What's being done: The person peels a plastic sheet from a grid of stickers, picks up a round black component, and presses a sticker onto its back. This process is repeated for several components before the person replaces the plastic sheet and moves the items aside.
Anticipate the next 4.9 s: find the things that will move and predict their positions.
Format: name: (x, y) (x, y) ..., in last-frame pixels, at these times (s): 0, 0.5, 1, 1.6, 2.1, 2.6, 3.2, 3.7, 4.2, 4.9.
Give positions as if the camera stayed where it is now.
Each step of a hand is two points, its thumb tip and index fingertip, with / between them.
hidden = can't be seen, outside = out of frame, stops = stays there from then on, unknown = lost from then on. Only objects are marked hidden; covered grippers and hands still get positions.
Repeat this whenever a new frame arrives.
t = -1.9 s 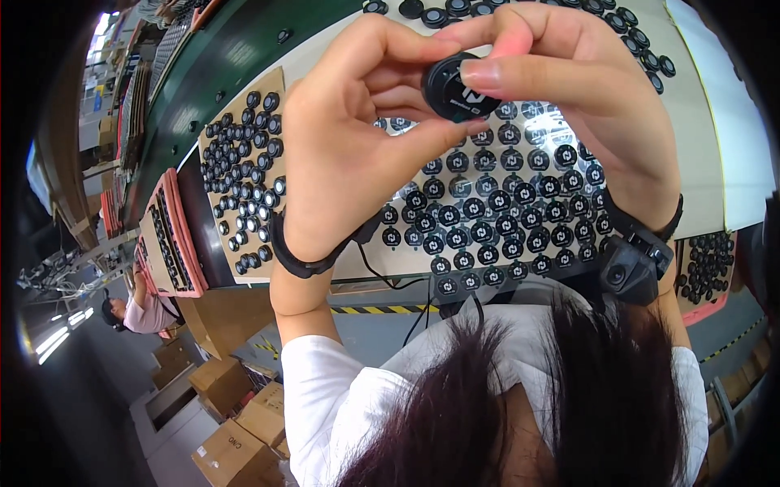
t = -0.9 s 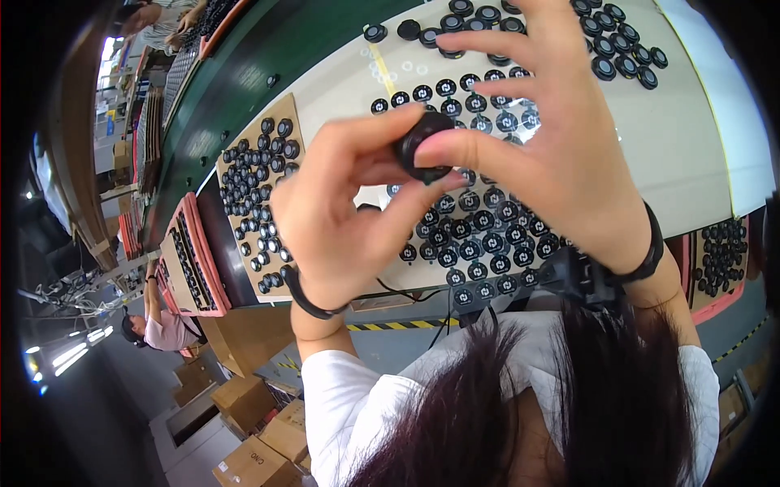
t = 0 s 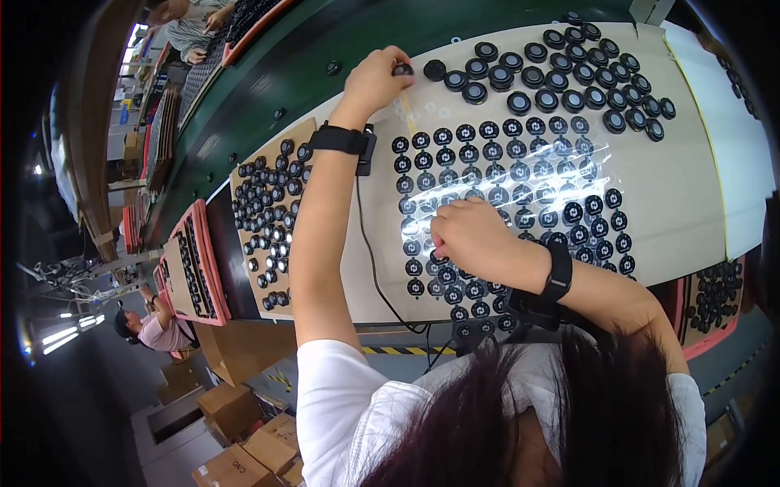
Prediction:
round black component: (402, 72) (382, 124) (451, 302) (479, 371) (489, 256) (501, 256) (502, 171) (365, 73) stops
round black component: hidden hidden hidden hidden hidden hidden hidden (524, 103) (518, 105) (559, 165)
round black logo sticker: hidden (456, 164) (484, 187) (478, 209) (502, 209) (491, 210) (489, 160) hidden hidden hidden
left hand: (408, 77)/(404, 58) (400, 114)/(396, 78) (472, 206)/(464, 130) (471, 215)/(466, 135) (457, 211)/(455, 126) (468, 203)/(460, 119) (466, 173)/(476, 125) (426, 71)/(421, 51) (522, 118)/(525, 96) (552, 184)/(538, 114)
right hand: (439, 254)/(446, 244) (468, 167)/(474, 169) (501, 162)/(523, 166) (493, 187)/(520, 191) (507, 190)/(535, 201) (508, 190)/(531, 193) (540, 146)/(551, 138) (572, 204)/(575, 196) (569, 212)/(575, 202) (596, 171)/(591, 163)

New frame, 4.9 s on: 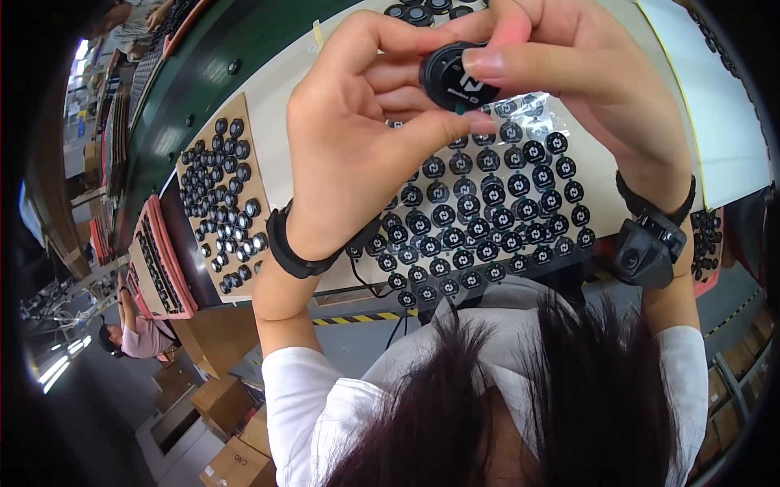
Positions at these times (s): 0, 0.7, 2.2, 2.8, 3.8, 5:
round black component: (456, 78) (462, 67) (456, 67) (423, 63) (209, 89) (209, 89)
round black component: (485, 38) (485, 38) (485, 38) (485, 38) (485, 38) (515, 72)
round black logo sticker: (470, 80) (459, 71) (450, 71) (424, 67) hidden hidden
left hand: (466, 111)/(435, 32) (453, 95)/(402, 26) (446, 89)/(381, 14) (445, 90)/(378, 20) (459, 40)/(437, 24) (466, 105)/(447, 26)
right hand: (501, 74)/(497, 67) (456, 39)/(471, 57) (545, 72)/(540, 56) (487, 87)/(492, 53) (534, 147)/(541, 136) (502, 53)/(520, 64)

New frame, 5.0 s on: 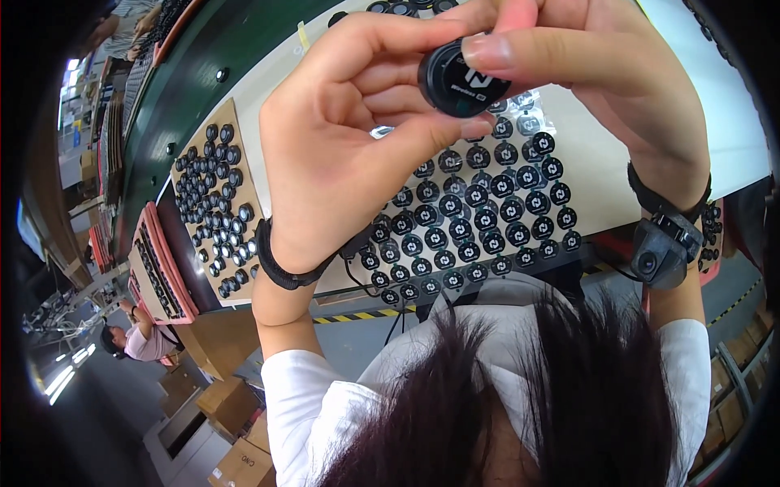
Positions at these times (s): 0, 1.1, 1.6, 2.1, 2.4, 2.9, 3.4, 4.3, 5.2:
round black component: (461, 78) (274, 29) (219, 69) (219, 69) (219, 69) (219, 69) (219, 69) hidden hidden
round black component: hidden (362, 27) (362, 31) (402, 36) (406, 63) (424, 88) (398, 81) (438, 71) hidden
round black logo sticker: (475, 78) (271, 32) hidden hidden hidden hidden hidden hidden hidden
round black logo sticker: hidden hidden (541, 146) (535, 110) (456, 63) (431, 94) (403, 85) (436, 77) hidden
left hand: (440, 107)/(415, 26) (274, 42)/(270, 21) (364, 45)/(347, 26) (412, 52)/(402, 26) (433, 101)/(397, 30) (434, 123)/(361, 50) (424, 116)/(347, 43) (421, 89)/(417, 48) (382, 251)/(363, 198)
right hand: (471, 51)/(492, 60) (534, 104)/(531, 86) (543, 135)/(547, 130) (542, 107)/(551, 103) (481, 63)/(468, 53) (411, 68)/(444, 76) (512, 76)/(516, 63) (452, 73)/(450, 1) (617, 138)/(581, 100)

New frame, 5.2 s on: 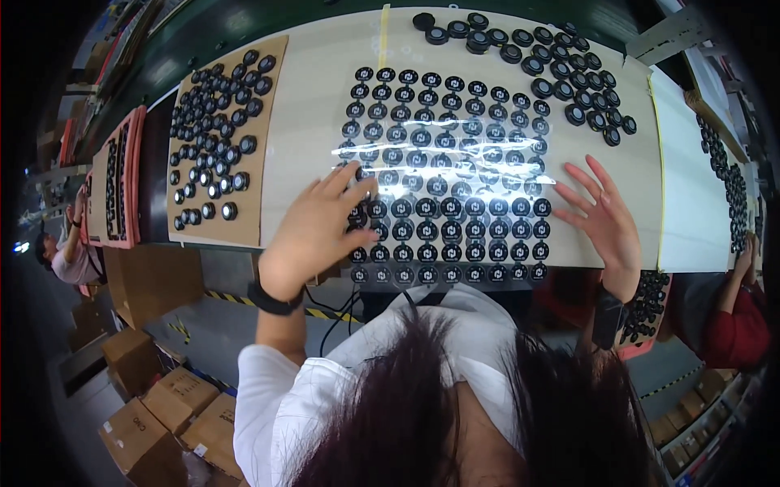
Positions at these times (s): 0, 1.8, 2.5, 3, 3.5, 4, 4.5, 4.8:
left hand: (373, 226)/(376, 170) (376, 219)/(363, 218) (459, 273)/(459, 220) (442, 267)/(455, 222) (412, 262)/(434, 223) (354, 265)/(366, 229) (350, 263)/(334, 221) (330, 237)/(320, 204)
right hand: (606, 192)/(584, 160) (544, 191)/(544, 188) (546, 186)/(557, 170) (466, 273)/(464, 221) (530, 248)/(532, 208) (555, 241)/(551, 213) (579, 226)/(593, 197) (563, 223)/(567, 203)

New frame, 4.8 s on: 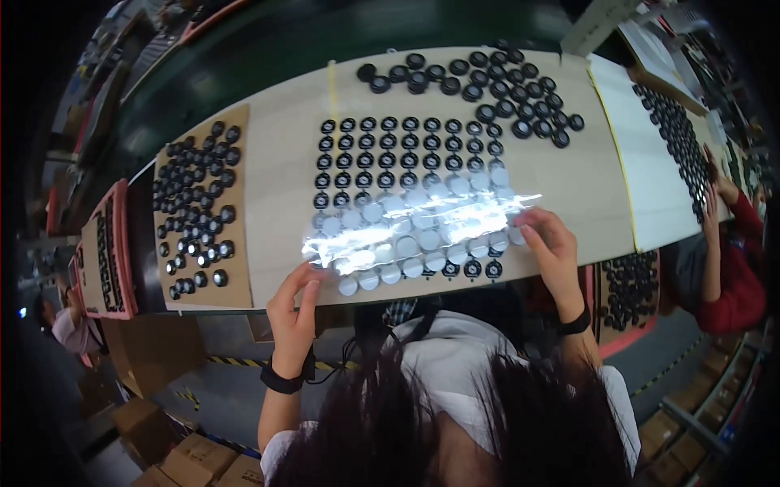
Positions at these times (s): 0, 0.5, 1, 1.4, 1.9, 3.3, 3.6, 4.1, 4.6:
round black component: hidden hidden hidden hidden hidden hidden hidden (392, 109) (412, 112)
partly used clear sticker sheet: (417, 229) (427, 219) (429, 208) (433, 240) hidden (432, 217) (438, 219) stops
full clear sticker sheet: (409, 195) (409, 195) (408, 192) (412, 219) hidden (415, 193) stops
pile of round black components: (518, 95) (518, 95) (518, 95) (518, 90) (469, 76) (438, 87) stops
left hand: (314, 290)/(300, 261) (262, 237)/(228, 187) (372, 190)/(374, 143) (375, 236)/(385, 190) unknown
right hand: (527, 232)/(527, 212) (577, 175)/(574, 168) (558, 142)/(575, 98) (528, 154)/(540, 94) (468, 136)/(478, 74) (455, 193)/(453, 185) (449, 203)/(448, 197) (470, 197)/(455, 179) (489, 150)/(488, 147)

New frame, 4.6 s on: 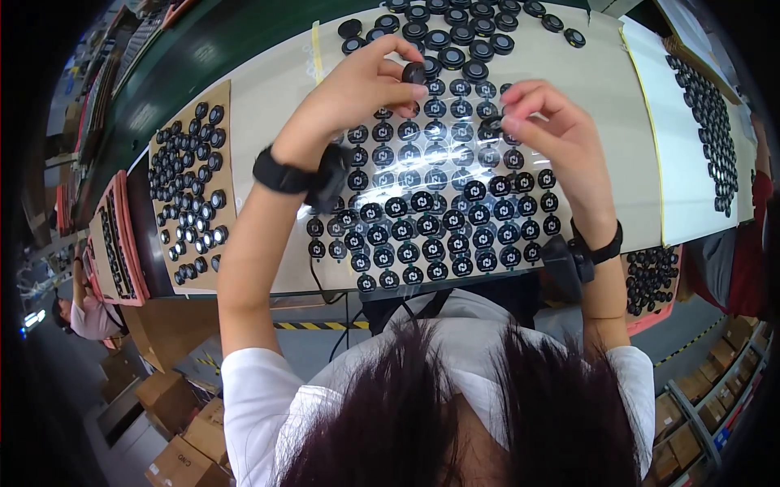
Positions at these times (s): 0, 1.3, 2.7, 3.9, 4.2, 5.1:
round black component: (414, 75) (444, 100) (303, 12) (303, 12) (303, 12) hidden
round black component: hidden hidden (385, 41) (460, 94) (470, 92) (306, 0)
round black logo sticker: (494, 125) (471, 105) hidden hidden hidden hidden
round black logo sticker: hidden hidden (473, 190) (472, 93) (483, 97) hidden
left hand: (424, 94)/(419, 69) (454, 138)/(446, 55) (388, 47)/(396, 33) (471, 134)/(457, 51) (479, 130)/(461, 51) (292, 8)/outside
right hand: (507, 126)/(505, 123) (484, 99)/(493, 109) (475, 186)/(482, 179) (483, 61)/(486, 79) (515, 133)/(510, 128) (435, 141)/(433, 120)

